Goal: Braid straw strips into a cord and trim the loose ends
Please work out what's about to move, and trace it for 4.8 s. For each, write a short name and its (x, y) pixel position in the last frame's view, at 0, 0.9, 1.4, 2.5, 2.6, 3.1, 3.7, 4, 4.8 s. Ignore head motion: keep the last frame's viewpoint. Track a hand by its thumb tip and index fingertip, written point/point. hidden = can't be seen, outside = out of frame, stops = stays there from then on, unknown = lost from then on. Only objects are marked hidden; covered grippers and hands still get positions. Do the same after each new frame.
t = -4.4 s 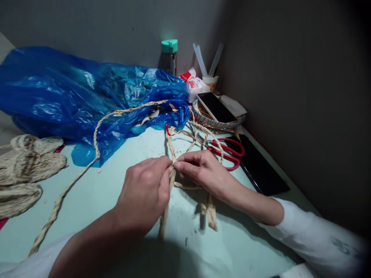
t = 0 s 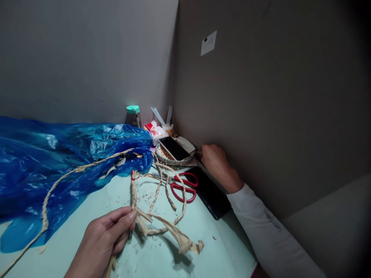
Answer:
flat straw strip: hidden (146, 195) (151, 199) (179, 258) (180, 263) outside outside outside hidden
left hand: (139, 211)/(136, 221) (137, 208)/(136, 221) (139, 210)/(138, 220) (141, 207)/(145, 212) (142, 208)/(145, 213) (141, 211)/(143, 214) (140, 215)/(144, 224) (143, 217)/(143, 231) (141, 221)/(147, 217)
right hand: (206, 153)/(203, 153) (177, 185)/(179, 187) (150, 200)/(150, 205) (165, 226)/(168, 228) (163, 232)/(165, 233) (146, 214)/(157, 211) (145, 220)/(155, 231) (149, 237)/(146, 232) (137, 221)/(141, 233)

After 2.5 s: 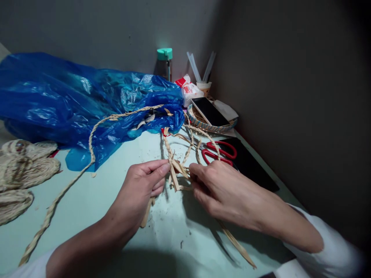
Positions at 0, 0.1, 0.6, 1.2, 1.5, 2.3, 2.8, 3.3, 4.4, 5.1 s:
braided straw cord with red tie: (170, 158) (171, 159) (169, 161) (172, 164) (171, 164) (168, 166) (168, 165) (168, 166) (171, 161) (169, 162)
flat straw strip: (214, 219) (215, 223) (187, 228) (179, 234) (204, 247) hidden hidden hidden hidden hidden
left hand: (175, 163)/(178, 169) (176, 164)/(177, 170) (176, 167)/(176, 170) (173, 170)/(176, 179) (176, 172)/(175, 185) (174, 175)/(180, 174) (171, 174)/(168, 183) (164, 176)/(164, 191) (172, 169)/(169, 164) (174, 176)/(178, 173)
right hand: (199, 187)/(202, 190) (197, 191)/(199, 193) (183, 171)/(191, 171) (179, 176)/(189, 188) (179, 190)/(176, 186) (171, 174)/(173, 186) (175, 174)/(180, 186) (174, 174)/(182, 190) (170, 169)/(167, 185) (172, 170)/(171, 183)

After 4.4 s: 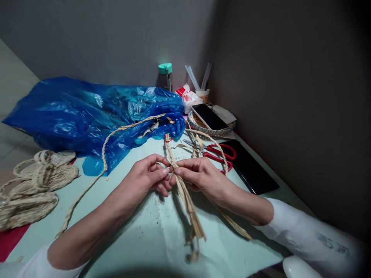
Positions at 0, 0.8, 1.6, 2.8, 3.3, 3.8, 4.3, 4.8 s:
left hand: (174, 170)/(172, 167) (177, 177)/(180, 175) (177, 174)/(174, 189) (176, 171)/(174, 183) (176, 173)/(176, 181) (175, 172)/(168, 183) (178, 174)/(169, 187) (172, 180)/(166, 193)
right hand: (172, 170)/(171, 184) (175, 172)/(175, 184) (179, 176)/(187, 187) (191, 170)/(187, 170) (180, 175)/(180, 172) (183, 174)/(186, 179) (189, 173)/(189, 183) (179, 178)/(186, 188)

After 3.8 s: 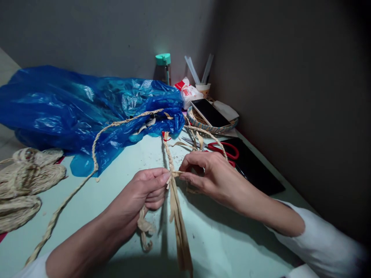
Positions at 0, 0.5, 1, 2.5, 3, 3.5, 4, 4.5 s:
left hand: (173, 174)/(165, 186) (176, 176)/(166, 191) (170, 182)/(162, 197) (171, 181)/(169, 204) (168, 186)/(167, 199) (171, 188)/(173, 204) (169, 196)/(173, 198) (169, 170)/(170, 169)
right hand: (182, 176)/(185, 181) (189, 175)/(188, 186) (177, 180)/(185, 192) (170, 184)/(177, 197) (180, 182)/(188, 196) (177, 182)/(185, 196) (171, 185)/(179, 197) (173, 177)/(182, 196)

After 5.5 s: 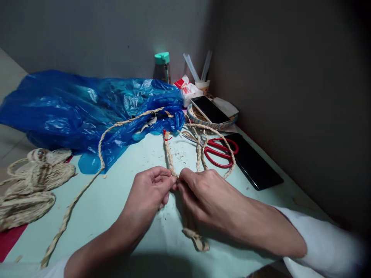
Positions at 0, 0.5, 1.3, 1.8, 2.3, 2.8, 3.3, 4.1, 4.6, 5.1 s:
left hand: (180, 178)/(176, 182) (179, 177)/(172, 176) (172, 180)/(168, 169) (173, 183)/(170, 195) (171, 188)/(168, 205) (171, 216)/(183, 194) (172, 172)/(174, 176) (177, 185)/(180, 189) (178, 183)/(181, 182) (176, 185)/(172, 173)
right hand: (185, 189)/(187, 194) (181, 201)/(174, 197) (173, 177)/(184, 194) (178, 184)/(188, 195) (176, 182)/(189, 196) (172, 179)/(173, 196) (175, 175)/(182, 190) (185, 209)/(183, 209) (177, 178)/(183, 187) (174, 184)/(182, 201)

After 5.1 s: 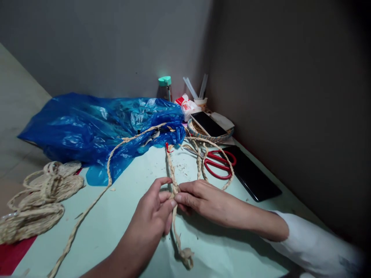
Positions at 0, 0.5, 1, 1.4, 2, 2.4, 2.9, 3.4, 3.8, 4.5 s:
braided straw cord with red tie: (173, 182) (174, 183) (176, 181) (175, 182) (178, 186) (176, 185) (173, 182) (178, 191) (178, 191) (179, 197)
left hand: (178, 196)/(174, 184) (177, 207)/(180, 217) (177, 202)/(177, 206) (184, 192)/(186, 195) (183, 199)/(186, 211) (187, 204)/(188, 204) (183, 201)/(179, 195) (177, 210)/(176, 224) (180, 233)/(184, 221) (185, 214)/(185, 208)
right hand: (176, 194)/(184, 212) (181, 197)/(192, 213) (177, 193)/(189, 206) (179, 200)/(183, 212) (184, 226)/(187, 231) (176, 195)/(187, 207) (178, 195)/(186, 206) (183, 200)/(187, 214) (181, 203)/(189, 219) (183, 216)/(188, 229)

